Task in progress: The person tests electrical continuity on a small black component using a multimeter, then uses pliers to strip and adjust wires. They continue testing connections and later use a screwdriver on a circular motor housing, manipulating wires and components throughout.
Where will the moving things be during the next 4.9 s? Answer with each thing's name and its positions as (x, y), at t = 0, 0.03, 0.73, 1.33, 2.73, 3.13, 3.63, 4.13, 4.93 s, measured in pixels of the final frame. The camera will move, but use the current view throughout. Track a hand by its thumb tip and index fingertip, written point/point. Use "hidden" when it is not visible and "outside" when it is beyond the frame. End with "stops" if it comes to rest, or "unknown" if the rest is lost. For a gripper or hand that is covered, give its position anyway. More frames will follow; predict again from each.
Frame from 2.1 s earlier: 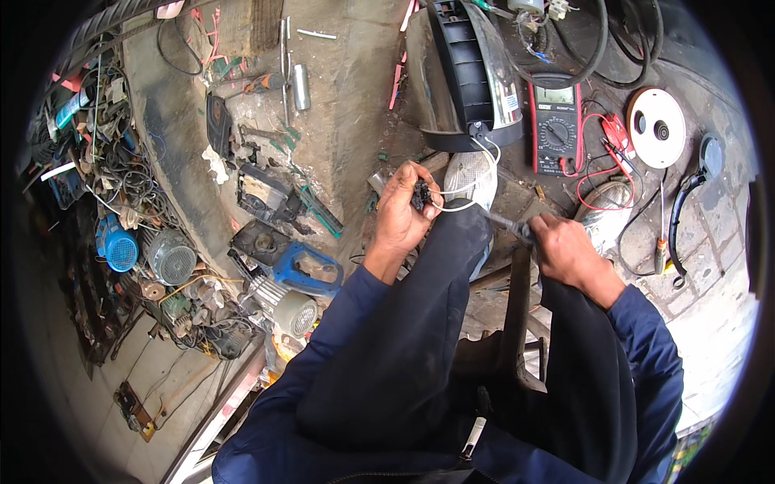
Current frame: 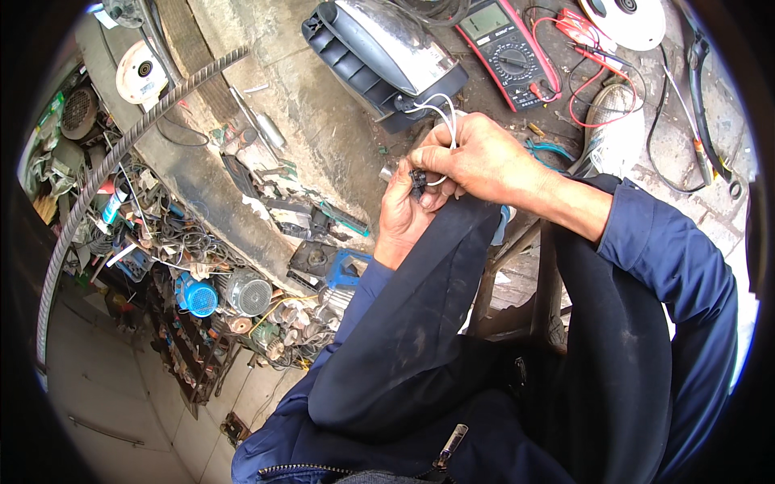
small black switch with white wires: (418, 183) (418, 182) (418, 183) (424, 181) (424, 181) (426, 182) (420, 191) (406, 194) (397, 195)
left hand: (397, 156)/(430, 161) (397, 156)/(429, 161) (397, 155)/(435, 150) (403, 155)/(428, 156) (408, 181)/(422, 167) (414, 186)/(423, 170) (412, 194)/(421, 177) (386, 200)/(404, 185) (376, 204)/(391, 189)
right hand: (416, 156)/(422, 173) (417, 156)/(422, 174) (417, 159)/(422, 176) (424, 157)/(428, 175) (429, 155)/(433, 171) (430, 156)/(435, 170) (413, 163)/(433, 181) (504, 156)/(513, 166) (599, 120)/(597, 132)

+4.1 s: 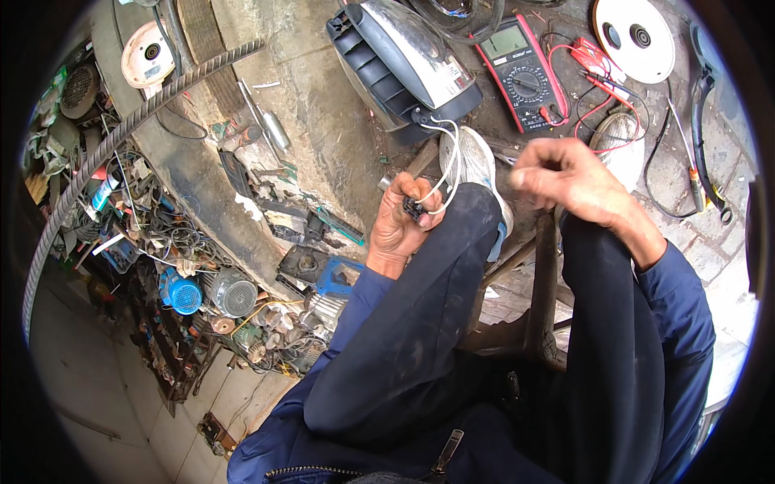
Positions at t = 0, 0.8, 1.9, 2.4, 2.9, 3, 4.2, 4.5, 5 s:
small black switch with white wires: (413, 207) (404, 207) (411, 209) (421, 203) (437, 193) (437, 192) (434, 185) stops
red and black multimeter probes: (609, 88) (609, 88) (604, 89) (616, 155) (501, 182) (496, 176) (488, 167) stops
left hand: (393, 211)/(411, 197) (384, 215)/(398, 200) (393, 217)/(407, 195) (401, 214)/(417, 193) (421, 205)/(425, 180) (421, 203)/(426, 180) (421, 194)/(426, 175) stops
right hand: (514, 177)/(520, 186) (603, 147)/(600, 158) (615, 72)/(601, 87) (615, 158)/(600, 145) (487, 192)/(478, 179) (476, 190)/(468, 178) (463, 178)/(460, 168) stops

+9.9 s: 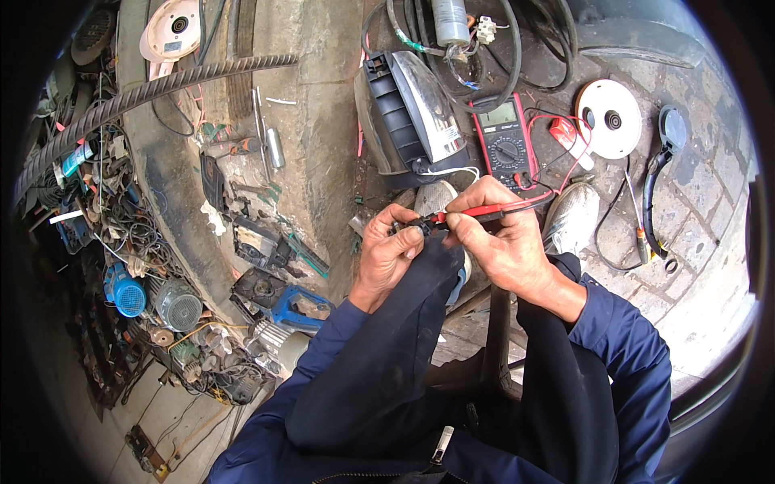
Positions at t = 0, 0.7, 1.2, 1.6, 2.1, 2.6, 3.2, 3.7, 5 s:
small black switch with white wires: (419, 225) (419, 225) (418, 224) (418, 224) (418, 225) (419, 223) (418, 226) (418, 227) (387, 254)
red and black multimeter probes: (483, 213) (481, 213) (482, 214) (481, 217) (481, 217) (481, 215) (480, 216) (476, 217) (469, 221)
left hand: (415, 232)/(411, 217) (413, 232)/(411, 217) (410, 233)/(410, 215) (411, 231)/(411, 215) (412, 229)/(412, 215) (414, 230)/(411, 216) (411, 233)/(409, 220) (411, 232)/(414, 219) (383, 253)/(382, 241)
right hand: (452, 218)/(453, 216) (453, 219)/(453, 216) (452, 222)/(451, 218) (451, 221)/(453, 220) (451, 220)/(453, 220) (452, 219)/(454, 218) (452, 221)/(454, 220) (450, 221)/(451, 220) (443, 236)/(443, 235)

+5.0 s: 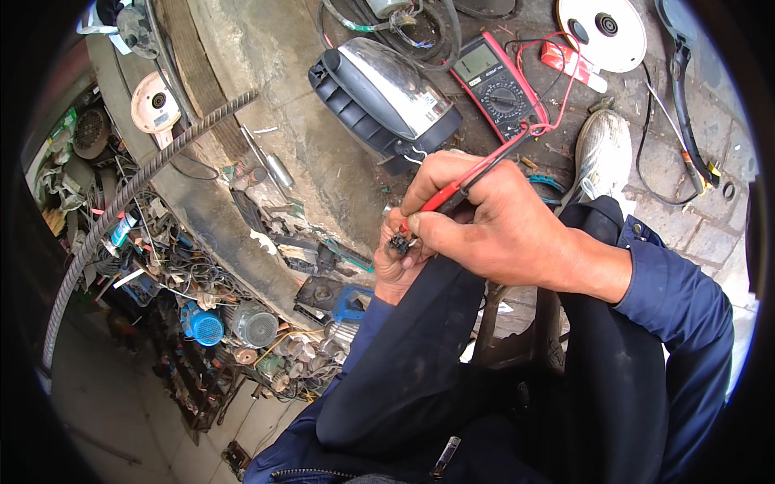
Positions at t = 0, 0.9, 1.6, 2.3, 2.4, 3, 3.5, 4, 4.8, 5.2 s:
small black switch with white wires: (400, 243) (398, 241) (399, 247) (400, 249) (400, 249) (402, 249) (405, 240) (412, 235) stops
red and black multimeter probes: (446, 197) (445, 196) (447, 199) (446, 199) (446, 199) (447, 200) (457, 251) (451, 250) (456, 245) (458, 240)
left hand: (391, 244)/(395, 231) (391, 245)/(393, 233) (388, 256)/(392, 234) (397, 249)/(394, 236) (396, 252)/(393, 237) (397, 253)/(397, 233) (395, 251)/(396, 228) (401, 247)/(404, 226) (408, 251)/(409, 223) (411, 249)/(411, 223)
right hand: (418, 221)/(419, 220) (426, 218)/(418, 214) (425, 221)/(418, 217) (423, 221)/(417, 216) (423, 221)/(417, 216) (423, 222)/(416, 217) (442, 258)/(415, 247) (447, 257)/(415, 250) (452, 255)/(424, 246) (454, 251)/(427, 241)

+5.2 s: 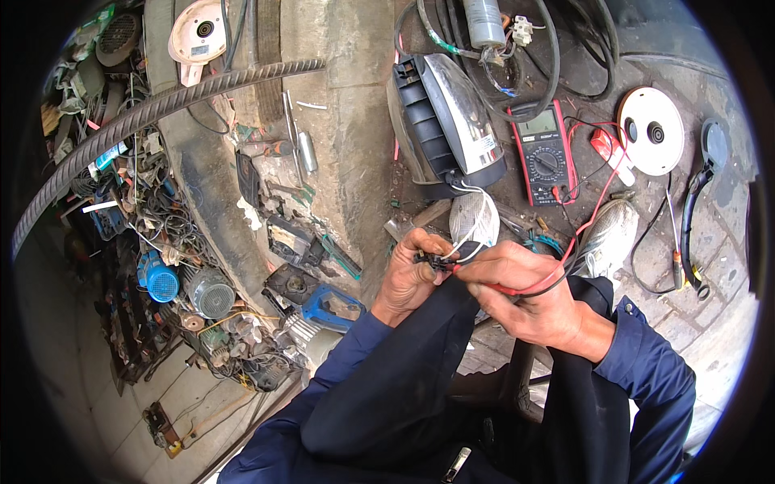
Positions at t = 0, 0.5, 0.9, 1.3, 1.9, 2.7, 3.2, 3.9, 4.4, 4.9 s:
red and black multimeter probes: (489, 282) (490, 282) (490, 282) (487, 284) (485, 285) (487, 279) (486, 277) (486, 277) (497, 277) (513, 268)
left hand: (429, 275)/(432, 249) (429, 273)/(431, 248) (428, 273)/(429, 248) (424, 270)/(426, 246) (423, 267)/(426, 243) (422, 265)/(425, 241) (419, 263)/(424, 238) (419, 262)/(423, 238) (419, 263)/(426, 241) (421, 252)/(439, 237)
right hand: (480, 290)/(463, 276) (479, 290)/(462, 275) (478, 290)/(461, 277) (474, 294)/(457, 278) (475, 293)/(457, 278) (477, 289)/(458, 273) (475, 287)/(459, 270) (475, 287)/(459, 270) (487, 283)/(471, 270) (492, 269)/(485, 255)

